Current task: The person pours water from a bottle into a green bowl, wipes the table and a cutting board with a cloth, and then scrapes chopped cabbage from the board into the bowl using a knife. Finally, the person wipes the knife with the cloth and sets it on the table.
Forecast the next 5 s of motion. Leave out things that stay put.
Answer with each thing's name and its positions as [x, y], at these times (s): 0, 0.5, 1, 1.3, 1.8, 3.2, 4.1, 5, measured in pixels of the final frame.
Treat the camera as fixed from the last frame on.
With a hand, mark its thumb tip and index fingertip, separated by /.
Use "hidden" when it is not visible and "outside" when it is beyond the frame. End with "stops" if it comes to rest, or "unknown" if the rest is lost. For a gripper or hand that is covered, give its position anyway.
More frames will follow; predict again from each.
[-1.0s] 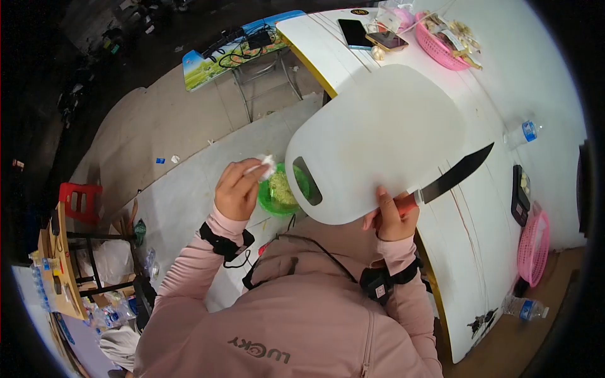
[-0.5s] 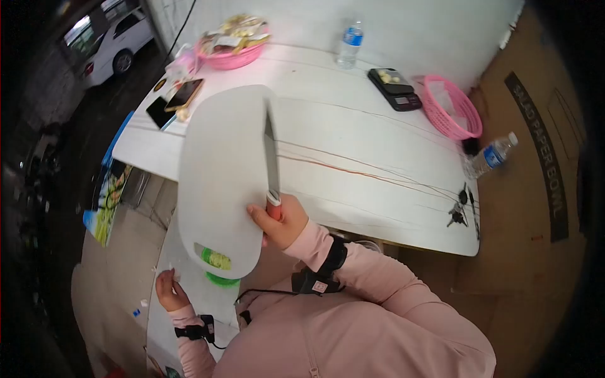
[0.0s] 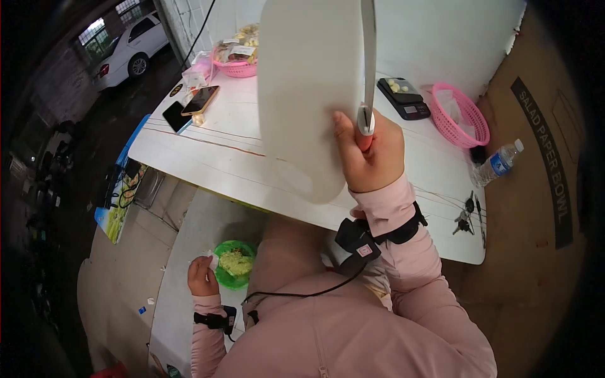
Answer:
white plastic cutting board: [310, 90] [285, 85] [423, 122] [445, 187] [420, 175] stops
knife with orange handle: [367, 85] [290, 135] [510, 120] [512, 183] [458, 175] [441, 178] stops
crumpled white tissue: [213, 261] [222, 262] [233, 258] [244, 249] [236, 258] [274, 246] [292, 249] [375, 165]
left hand: [207, 270]/[210, 259] [216, 271]/[220, 261] [223, 263]/[230, 255] [236, 255]/[242, 246] [228, 265]/[233, 255] [259, 256]/[265, 243] [276, 254]/[275, 250] [248, 245]/[248, 240]
right hand: [334, 133]/[342, 135] [314, 146]/[318, 136] [473, 133]/[479, 158] [484, 192]/[483, 190] [457, 196]/[461, 197] [337, 228]/[332, 211] [302, 247]/[291, 231] [376, 172]/[376, 159]

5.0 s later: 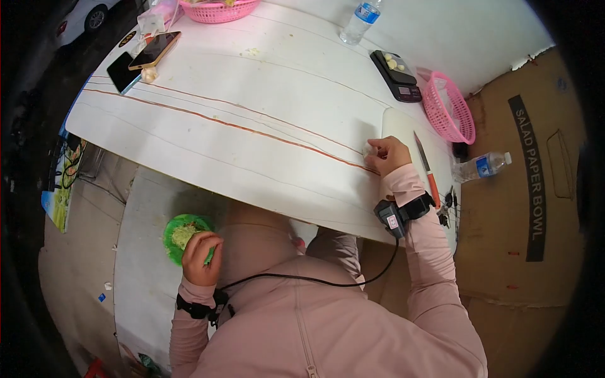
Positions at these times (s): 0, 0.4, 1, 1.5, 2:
crumpled white tissue: [369, 149] [358, 131] [338, 110] [301, 118] [241, 109]
right hand: [370, 157]/[370, 143] [353, 140]/[359, 128] [342, 115]/[337, 107] [300, 126]/[305, 120] [245, 115]/[246, 104]

